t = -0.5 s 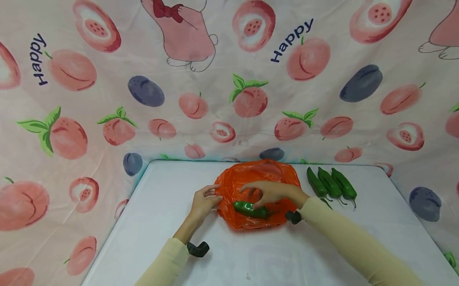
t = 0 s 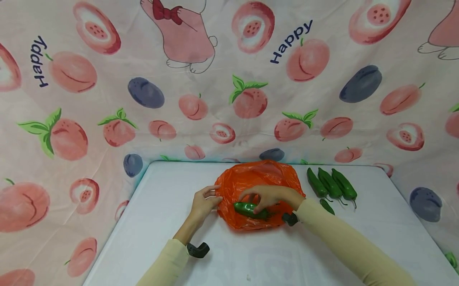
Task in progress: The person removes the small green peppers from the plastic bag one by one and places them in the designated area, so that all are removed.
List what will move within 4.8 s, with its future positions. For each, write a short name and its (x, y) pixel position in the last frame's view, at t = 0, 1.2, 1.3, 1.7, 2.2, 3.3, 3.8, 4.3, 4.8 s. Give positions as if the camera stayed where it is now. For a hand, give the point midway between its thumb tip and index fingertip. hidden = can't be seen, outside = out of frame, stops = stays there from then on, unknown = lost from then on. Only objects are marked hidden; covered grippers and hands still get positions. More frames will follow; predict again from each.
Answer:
green pepper: (252, 211) (251, 211) (251, 211) (251, 205) (255, 192) (262, 186) (276, 187) (296, 188) (319, 194)
right hand: (247, 207) (248, 209) (248, 208) (249, 203) (253, 192) (260, 185) (275, 186) (295, 188) (317, 193)

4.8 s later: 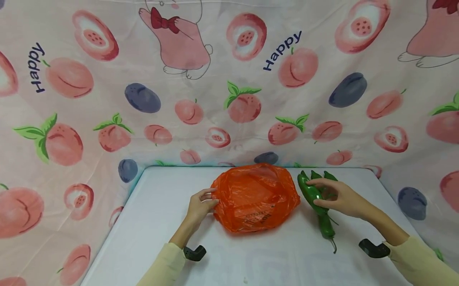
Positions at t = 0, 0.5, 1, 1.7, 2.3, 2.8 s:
green pepper: (312, 195) (331, 205) (339, 213) (341, 220) (342, 225) (343, 226)
right hand: (310, 193) (329, 200) (337, 208) (338, 216) (338, 219) (340, 220)

